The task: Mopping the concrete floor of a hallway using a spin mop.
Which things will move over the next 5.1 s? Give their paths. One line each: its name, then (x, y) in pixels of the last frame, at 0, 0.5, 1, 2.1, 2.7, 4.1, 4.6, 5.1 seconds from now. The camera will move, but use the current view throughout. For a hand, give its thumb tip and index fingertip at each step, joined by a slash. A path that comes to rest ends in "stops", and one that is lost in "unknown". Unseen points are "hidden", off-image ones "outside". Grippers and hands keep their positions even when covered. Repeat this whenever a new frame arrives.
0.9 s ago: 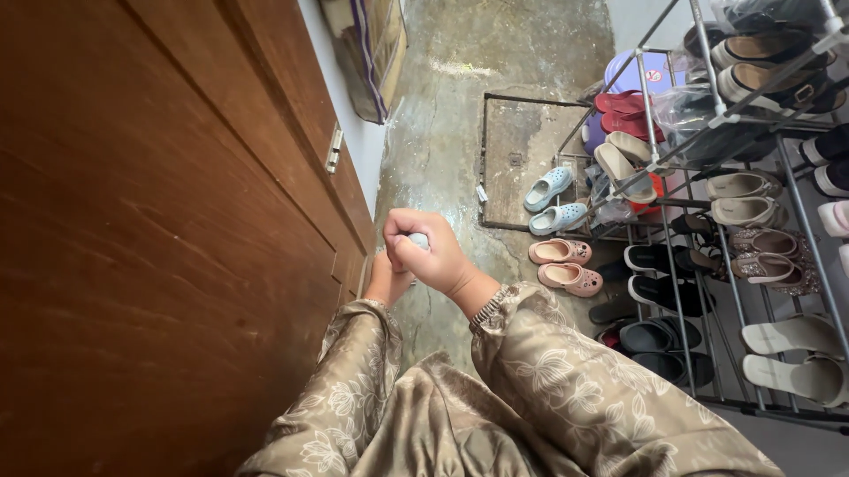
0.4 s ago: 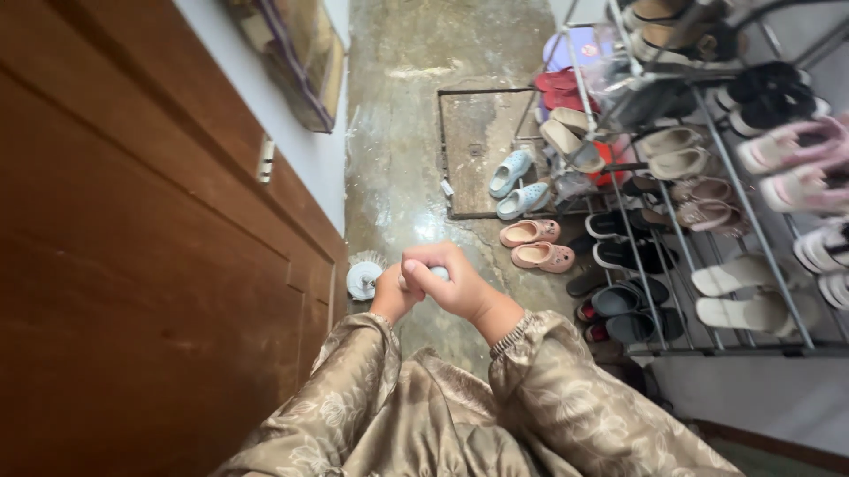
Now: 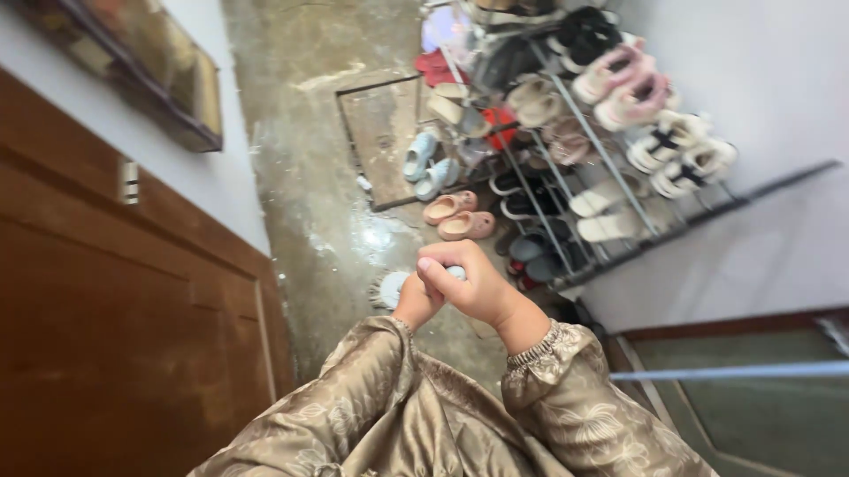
spin mop with round white head: (401, 286) (480, 299) (506, 292) (342, 371) (352, 391) (428, 415) (567, 414) (489, 381)
left hand: (445, 284)/(447, 273) (524, 304)/(522, 287) (502, 305)/(502, 293) (374, 335)/(373, 309) (393, 350)/(393, 337) (474, 390)/(464, 385) (578, 405)/(581, 389) (496, 373)/(492, 366)
right hand: (421, 265)/(435, 290) (541, 268)/(542, 287) (506, 295)/(509, 308) (295, 327)/(303, 342) (325, 356)/(332, 369) (516, 447)/(518, 468) (570, 442)/(577, 458) (511, 404)/(508, 417)

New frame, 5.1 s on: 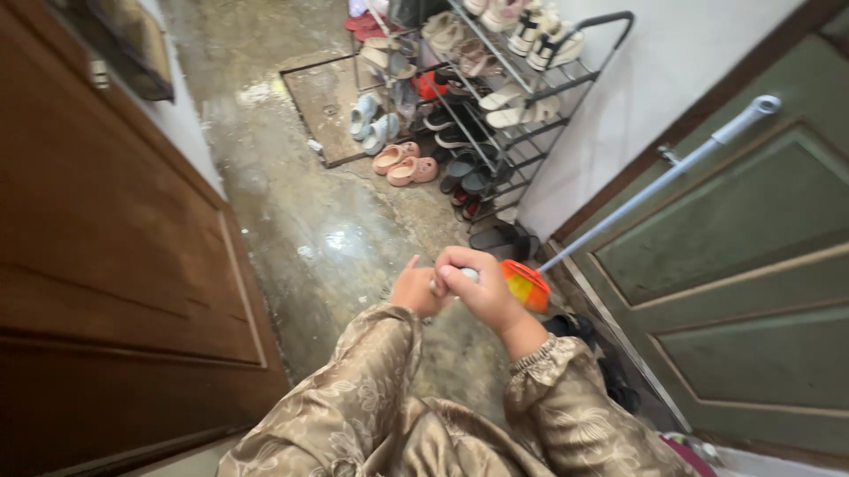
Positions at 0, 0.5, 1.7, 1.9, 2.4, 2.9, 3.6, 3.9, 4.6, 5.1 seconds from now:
spin mop with round white head: (438, 284) (328, 299) (272, 311) (282, 313) (318, 322) (356, 324) (330, 290) (309, 312) (313, 354) (327, 352)
left hand: (451, 293)/(449, 289) (359, 293)/(354, 285) (312, 296)/(302, 285) (319, 289)/(306, 268) (378, 276)/(369, 267) (385, 299)/(374, 295) (358, 272)/(344, 259) (342, 284)/(327, 272) (334, 294)/(325, 286) (337, 294)/(329, 292)
right hand: (442, 270)/(442, 283) (336, 271)/(336, 284) (228, 259)/(234, 270) (248, 268)/(258, 283) (330, 267)/(348, 287) (330, 301)/(351, 315) (289, 267)/(309, 284) (263, 286)/(284, 302) (255, 302)/(277, 317) (256, 307)/(278, 323)

